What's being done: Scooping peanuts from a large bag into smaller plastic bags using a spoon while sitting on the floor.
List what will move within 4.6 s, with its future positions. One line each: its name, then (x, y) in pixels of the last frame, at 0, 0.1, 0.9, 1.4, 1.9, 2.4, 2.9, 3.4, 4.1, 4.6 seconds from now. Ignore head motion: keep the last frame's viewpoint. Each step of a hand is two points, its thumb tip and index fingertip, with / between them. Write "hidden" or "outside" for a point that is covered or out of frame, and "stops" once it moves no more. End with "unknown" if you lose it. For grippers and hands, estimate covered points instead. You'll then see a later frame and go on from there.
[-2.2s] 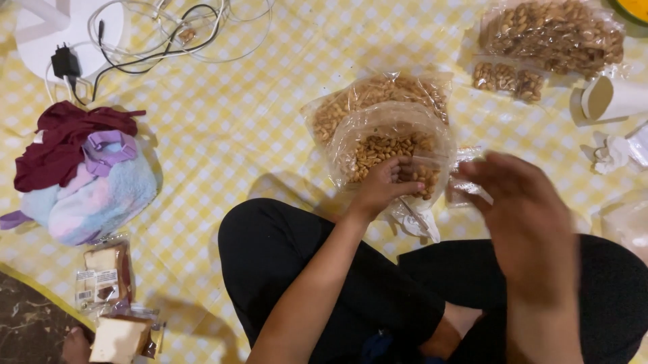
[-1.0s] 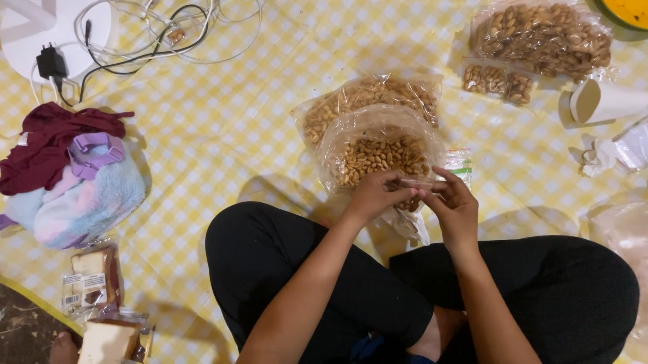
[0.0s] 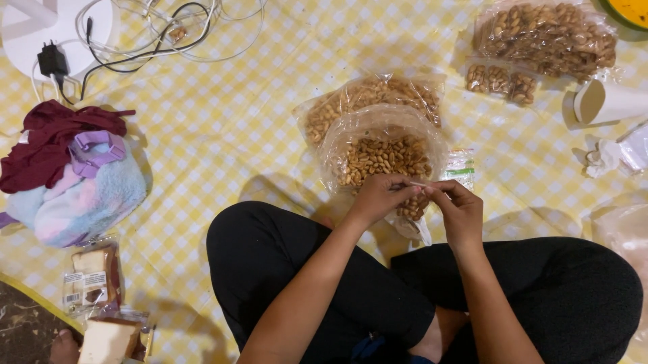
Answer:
small zip bag of peanuts: (413, 202) (413, 202) (412, 204) (411, 200) (415, 193) (416, 198) (424, 179) (420, 190) (505, 105) (513, 100)
left hand: (414, 189)/(416, 187) (414, 189)/(415, 187) (416, 186)/(419, 185) (415, 190)/(416, 188) (411, 184)/(413, 181) (409, 179)/(412, 178) (419, 194)/(418, 181) (422, 192)/(412, 191) (417, 182)/(416, 179) (415, 166)/(412, 185)
right hand: (423, 189)/(424, 189) (424, 189)/(424, 188) (423, 191)/(429, 196) (426, 190)/(426, 192) (434, 187)/(433, 187) (434, 189)/(433, 186) (425, 193)/(430, 184) (423, 196)/(421, 188) (522, 110)/(535, 110) (480, 173)/(480, 176)

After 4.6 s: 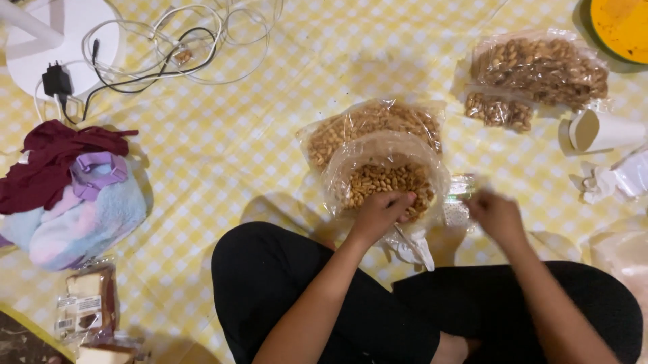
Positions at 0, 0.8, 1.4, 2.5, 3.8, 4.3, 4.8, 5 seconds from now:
clear packet with green label: (459, 199) (459, 199) (448, 242) (454, 253) (449, 260) (453, 258) (464, 244) (465, 243)
stack of empty zip bags: hidden hidden hidden hidden hidden (469, 237) (488, 218) (496, 213)
left hand: (412, 198)/(408, 215) (411, 204)/(405, 208) (320, 293)/(319, 298) (343, 287)/(347, 288) (352, 295)/(355, 294) (347, 295)/(353, 291) (353, 295)/(353, 291) (357, 296)/(351, 295)
right hand: (471, 205)/(470, 207) (444, 250)/(446, 243) (453, 248)/(452, 230) (475, 224)/(474, 223) (470, 231)/(467, 229) (475, 233)/(470, 227) (508, 213)/(505, 208) (528, 208)/(526, 206)

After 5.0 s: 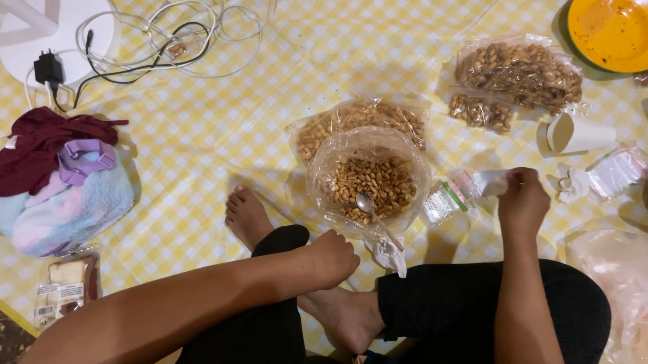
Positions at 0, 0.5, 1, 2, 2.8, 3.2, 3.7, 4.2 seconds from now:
stack of empty zip bags: (482, 183) (484, 179) (367, 208) (454, 209) (445, 209) stops
small clear zip bag: hidden hidden hidden (384, 239) (384, 244) (399, 220) (383, 222) (379, 225)
left hand: (345, 267)/(339, 267) (364, 274)/(360, 259) (376, 209)/(382, 209) (376, 256)/(379, 238) (373, 254)/(374, 247) (385, 232)/(388, 229) (378, 225)/(377, 221) (372, 217)/(373, 219)
right hand: (513, 180)/(511, 179) (515, 183)/(516, 179) (387, 232)/(383, 224) (463, 208)/(464, 210) (477, 199)/(482, 197) (433, 208)/(428, 199) (375, 222)/(387, 213) (369, 228)/(380, 217)

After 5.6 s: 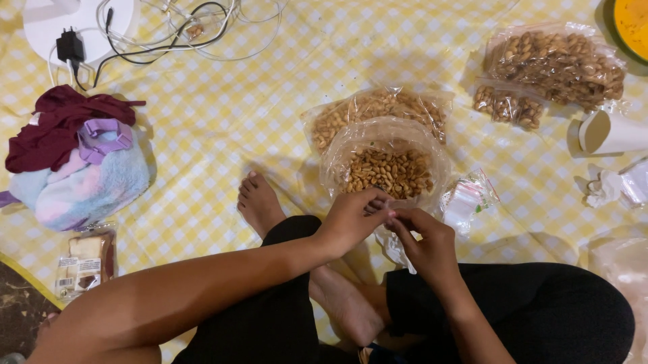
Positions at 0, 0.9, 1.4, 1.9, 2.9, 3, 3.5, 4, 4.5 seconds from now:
metal spoon: hidden hidden hidden hidden (388, 218) (385, 217) (378, 200) (375, 200) (406, 197)
small clear zip bag: (391, 220) (392, 220) (384, 219) (395, 226) (369, 201) (367, 198) (358, 192) stops
left hand: (391, 214)/(392, 202) (387, 232)/(388, 214) (379, 224)/(378, 208) (393, 241)/(405, 209) (376, 214)/(368, 188) (373, 211)/(364, 186) (365, 204)/(352, 184) (365, 205)/(352, 183) (365, 203)/(356, 179)
right hand: (391, 220)/(388, 216) (397, 230)/(390, 239) (393, 227)/(388, 225) (400, 226)/(401, 220) (392, 240)/(406, 234) (390, 231)/(394, 223) (393, 203)/(384, 196) (398, 201)/(387, 194) (448, 197)/(420, 194)

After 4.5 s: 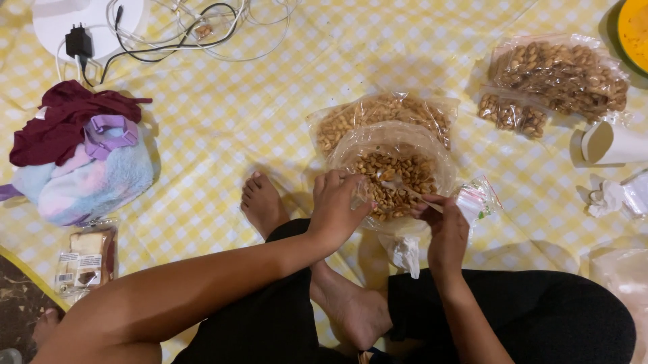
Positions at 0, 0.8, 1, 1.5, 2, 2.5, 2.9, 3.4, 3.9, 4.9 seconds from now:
metal spoon: (415, 195) (421, 207) (422, 201) (398, 192) (420, 200) (420, 225) (408, 229) (445, 217) (452, 221) (454, 221)
small clear zip bag: (362, 192) (370, 197) (369, 192) (369, 195) (370, 195) (385, 206) (391, 217) (401, 205) (409, 207) (414, 218)
left hand: (370, 202)/(362, 179) (380, 211)/(375, 182) (383, 201)/(371, 178) (384, 199)/(376, 179) (383, 203)/(373, 177) (389, 217)/(391, 190) (397, 229)/(402, 206) (408, 223)/(385, 162) (389, 207)/(399, 195) (401, 211)/(408, 212)
right hand: (453, 198)/(425, 195) (443, 227)/(423, 228) (438, 202)/(426, 209) (416, 198)/(400, 197) (463, 204)/(433, 208) (444, 225)/(428, 240) (412, 234)/(409, 230) (466, 218)/(449, 217) (478, 224)/(460, 223) (478, 222)/(459, 223)

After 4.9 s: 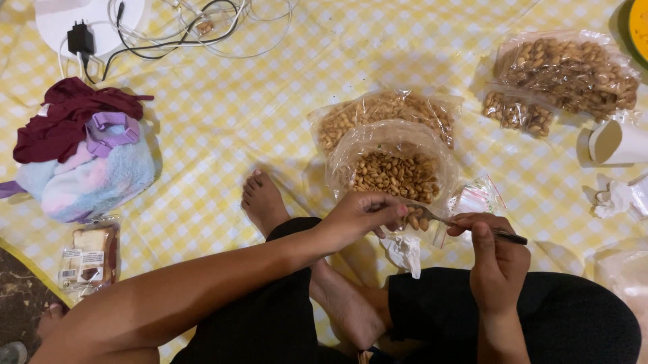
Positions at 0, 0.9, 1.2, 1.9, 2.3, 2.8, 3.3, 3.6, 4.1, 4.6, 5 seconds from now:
metal spoon: (456, 223) (455, 237) (440, 240) (482, 235) (459, 239) (456, 232) (460, 232) (464, 237) (461, 232) (461, 238) (463, 233)
small clear zip bag: (415, 219) (410, 235) (401, 241) (404, 223) (399, 223) (394, 216) (401, 219) (404, 229) (402, 221) stops
left hand: (402, 212)/(409, 213) (402, 218)/(409, 236) (405, 224)/(413, 239) (404, 233)/(415, 223) (401, 237)/(412, 226) (400, 230)/(408, 215) (399, 228)/(410, 216) (394, 217)/(407, 209) (399, 231)/(409, 206) (399, 227)/(408, 206) (398, 225)/(407, 204)
right hand: (480, 225)/(462, 226) (485, 235)/(468, 237) (462, 238)/(445, 244) (516, 237)/(492, 238) (483, 238)/(464, 244) (476, 233)/(460, 235) (483, 230)/(463, 234) (496, 228)/(472, 235) (484, 228)/(463, 232) (485, 237)/(463, 240) (489, 228)/(469, 233)

